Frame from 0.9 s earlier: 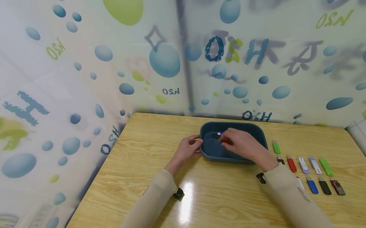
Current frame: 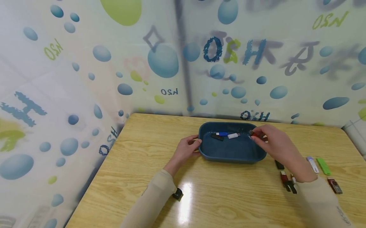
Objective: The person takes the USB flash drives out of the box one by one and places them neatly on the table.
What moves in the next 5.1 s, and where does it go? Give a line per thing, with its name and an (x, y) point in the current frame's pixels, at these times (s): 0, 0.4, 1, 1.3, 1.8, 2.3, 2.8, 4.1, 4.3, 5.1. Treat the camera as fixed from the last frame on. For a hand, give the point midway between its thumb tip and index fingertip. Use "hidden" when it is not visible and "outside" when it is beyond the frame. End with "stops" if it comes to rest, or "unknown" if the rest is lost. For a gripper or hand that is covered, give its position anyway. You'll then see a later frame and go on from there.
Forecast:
red USB flash drive: (253, 135) (266, 135) (281, 137) (285, 139) (286, 147) (285, 150) (284, 150) hidden hidden (284, 148)
right hand: (249, 138) (262, 138) (278, 140) (283, 142) (283, 146) (282, 148) (282, 148) (263, 127) (251, 129) (235, 137)

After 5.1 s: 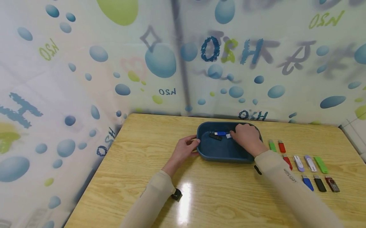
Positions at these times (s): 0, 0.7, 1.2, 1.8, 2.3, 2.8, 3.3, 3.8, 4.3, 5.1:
white USB flash drive: (229, 136) (229, 136) hidden hidden (237, 135) (240, 132) (248, 127) (260, 125) (273, 125) (287, 130)
right hand: (233, 136) (231, 137) (234, 141) (234, 141) (237, 140) (239, 139) (245, 134) (258, 128) (270, 130) (285, 134)

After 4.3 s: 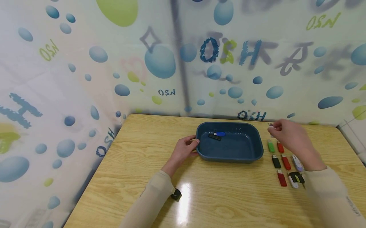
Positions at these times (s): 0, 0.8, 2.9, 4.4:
white USB flash drive: (272, 125) (285, 130) (291, 148) (292, 147)
right hand: (268, 130) (283, 135) (289, 147) (218, 136)

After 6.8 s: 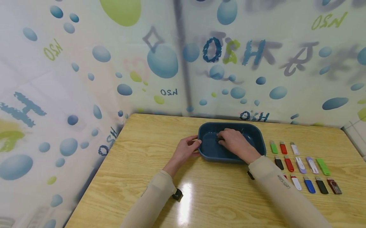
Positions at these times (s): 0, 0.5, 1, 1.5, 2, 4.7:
black USB flash drive: (220, 137) (231, 135) (245, 132) (259, 130) (276, 130) (305, 149)
right hand: (216, 141) (224, 138) (237, 135) (253, 133) (273, 134) (307, 144)

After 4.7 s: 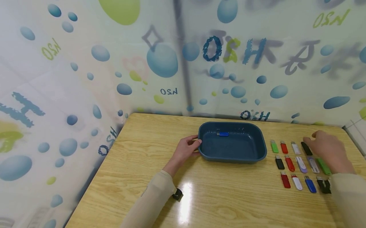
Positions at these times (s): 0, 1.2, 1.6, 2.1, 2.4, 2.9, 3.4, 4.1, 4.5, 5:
blue USB flash drive: (223, 134) (223, 134) (223, 134) (222, 135) (221, 135) (222, 138) (224, 140) (236, 132) (249, 128) (267, 129)
right hand: (309, 143) (234, 130) (224, 136) (219, 136) (218, 136) (218, 138) (220, 140) (231, 135) (244, 131) (260, 131)

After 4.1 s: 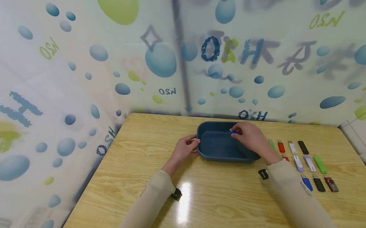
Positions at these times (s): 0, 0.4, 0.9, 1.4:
blue USB flash drive: (234, 131) (247, 128) (264, 129) (282, 129)
right hand: (229, 134) (242, 131) (258, 131) (276, 132)

